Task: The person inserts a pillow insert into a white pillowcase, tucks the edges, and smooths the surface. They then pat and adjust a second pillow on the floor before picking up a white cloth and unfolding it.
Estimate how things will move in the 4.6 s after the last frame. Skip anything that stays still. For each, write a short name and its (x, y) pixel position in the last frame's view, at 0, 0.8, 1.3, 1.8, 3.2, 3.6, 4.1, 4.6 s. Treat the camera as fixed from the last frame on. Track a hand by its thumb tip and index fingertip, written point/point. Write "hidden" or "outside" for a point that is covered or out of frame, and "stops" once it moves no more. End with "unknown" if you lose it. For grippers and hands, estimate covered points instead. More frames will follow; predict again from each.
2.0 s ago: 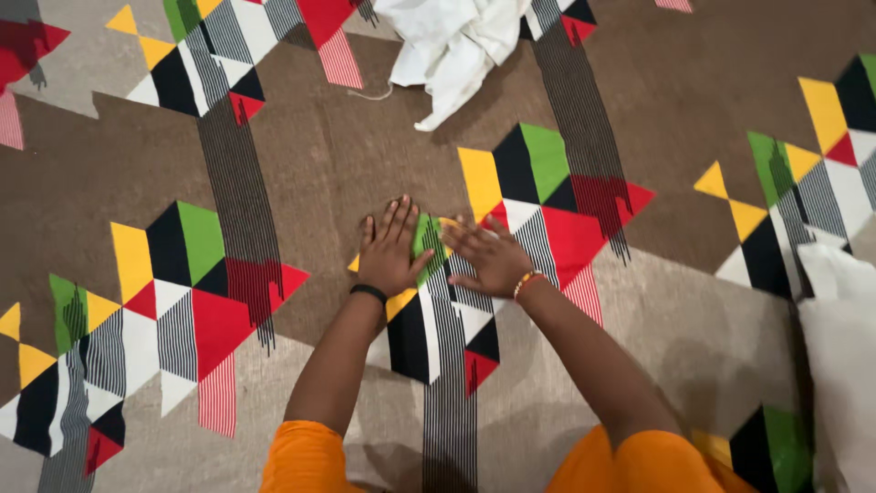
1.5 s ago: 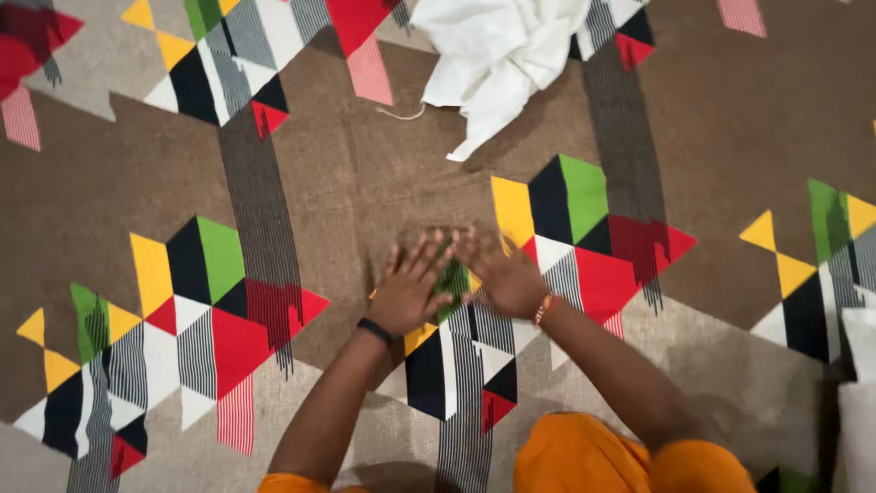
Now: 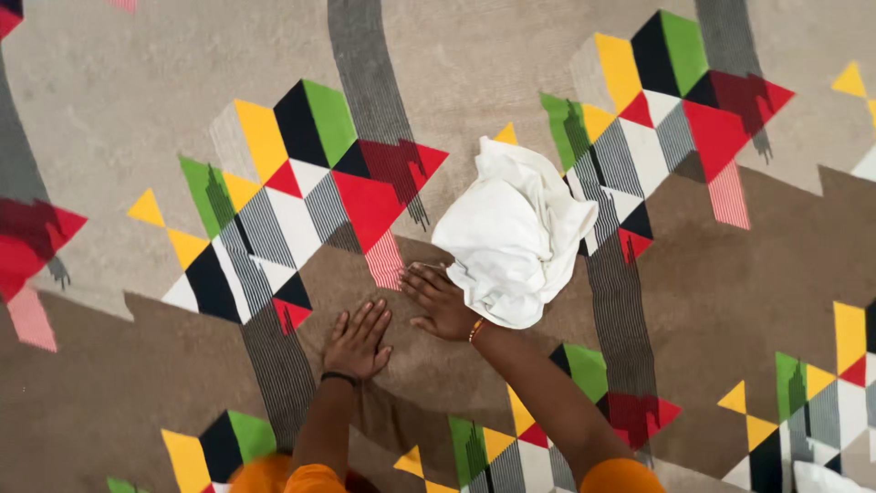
white cloth: (511, 233) (511, 233) (511, 233) (511, 233) (477, 289) (422, 420) outside outside
left hand: (391, 345)/(388, 309) (440, 347)/(456, 308) (496, 292)/(509, 264) (453, 311)/(468, 268) (439, 355)/(452, 313) (416, 363)/(425, 314) (388, 359)/(389, 306) (440, 435)/(451, 387)
right hand: (413, 320)/(403, 281) (435, 354)/(455, 320) (498, 297)/(517, 272) (440, 356)/(464, 318) (571, 290)/(590, 284) (543, 379)/(556, 373) (619, 432)/(637, 432) outside

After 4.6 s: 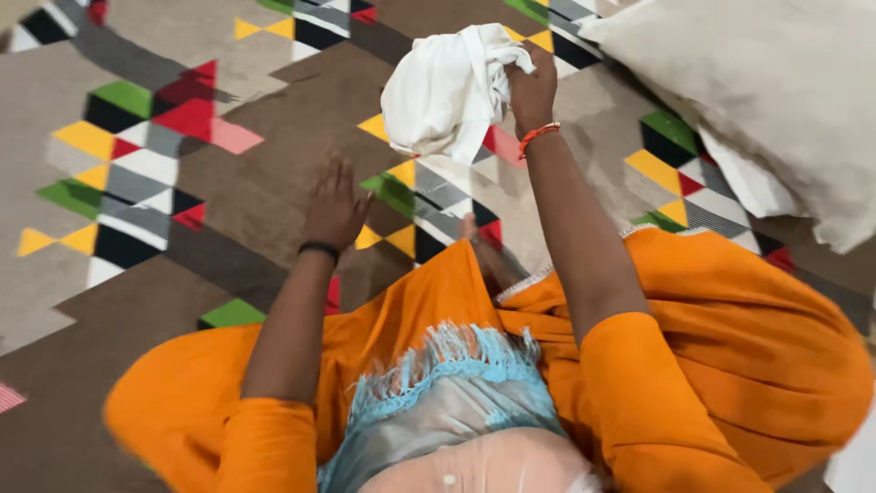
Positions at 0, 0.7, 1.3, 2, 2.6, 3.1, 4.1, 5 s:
white cloth: (449, 93) (555, 118) (603, 62) outside (579, 33) outside outside (506, 38)
left hand: (371, 197)/(346, 161) (570, 200)/(579, 149) (564, 133)/(569, 133) (463, 5)/(474, 9) (548, 141)/(565, 132) (513, 19)/(518, 13) outside (365, 105)/(370, 91)
right hand: (508, 58)/(510, 43) (587, 188)/(589, 178) (610, 205)/(613, 193) (660, 78)/(664, 62) (632, 149)/(636, 126) (683, 73)/(686, 50) outside (575, 186)/(578, 175)

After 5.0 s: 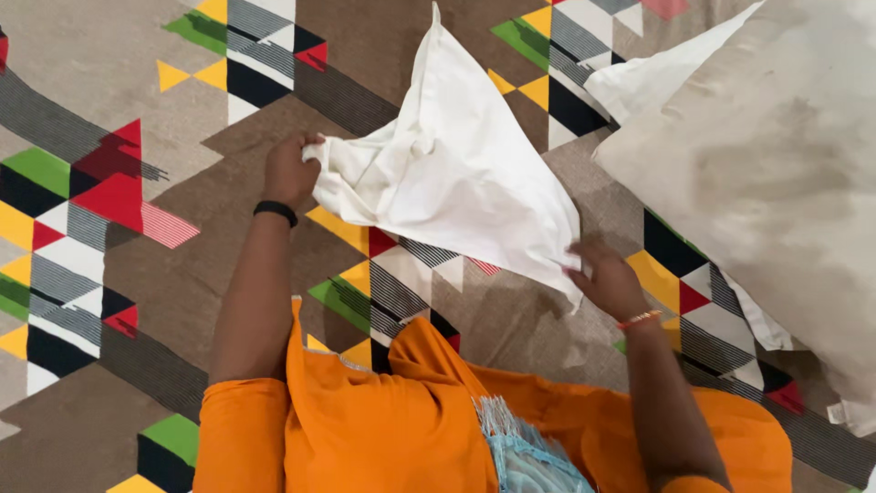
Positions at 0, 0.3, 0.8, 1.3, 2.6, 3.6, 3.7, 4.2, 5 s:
white cloth: (458, 171) (443, 164) (493, 156) (489, 177) (502, 227) (306, 118) (376, 139) (412, 102) (355, 183)
left hand: (312, 160)/(318, 141) (315, 172)/(317, 124) (358, 175)/(354, 175) (390, 228)/(406, 193) (417, 205)/(411, 195) (311, 190)/(320, 181) (300, 155)/(314, 157) (340, 189)/(336, 159) (445, 318)/(464, 292)
right hand: (568, 270)/(574, 251) (531, 236)/(543, 209) (617, 197)/(627, 187) (577, 206)/(588, 193) (523, 161)/(541, 159) (570, 151)/(556, 144) (563, 124)/(548, 119) (678, 129)/(680, 102) (453, 289)/(431, 261)

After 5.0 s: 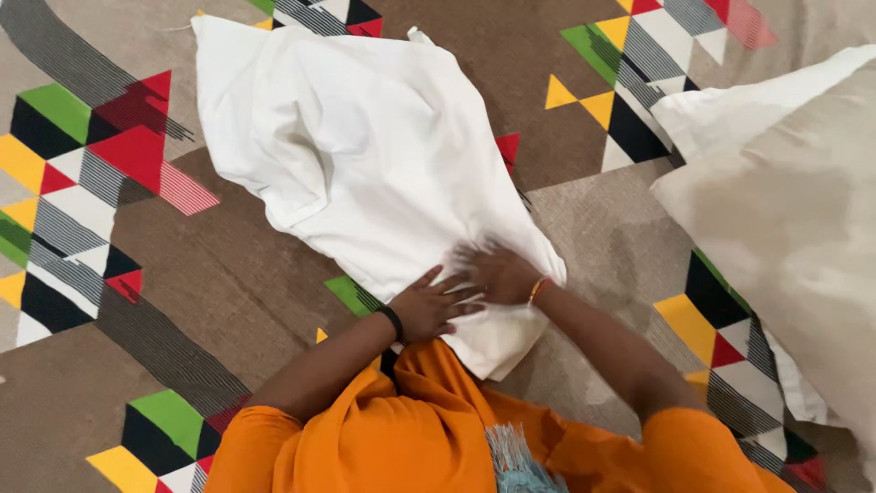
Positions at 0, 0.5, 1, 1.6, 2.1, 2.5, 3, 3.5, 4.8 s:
white cloth: (383, 171) (387, 179) (392, 175) (396, 164) (489, 159) (496, 146) (505, 147) (542, 180) (557, 197)
left hand: (457, 332)/(482, 306) (456, 345)/(478, 312) (451, 345)/(475, 313) (338, 234)/(349, 204) (478, 280)/(478, 274) (466, 300)/(474, 260) (459, 294)/(476, 258) (418, 248)/(405, 233) (456, 278)/(460, 265)
right hand: (471, 301)/(451, 267) (440, 278)/(418, 242) (423, 272)/(400, 239) (501, 206)/(492, 183) (646, 119)/(638, 104) (434, 245)/(420, 220) (452, 178)/(454, 151) (552, 281)/(553, 279) (601, 251)/(613, 239)

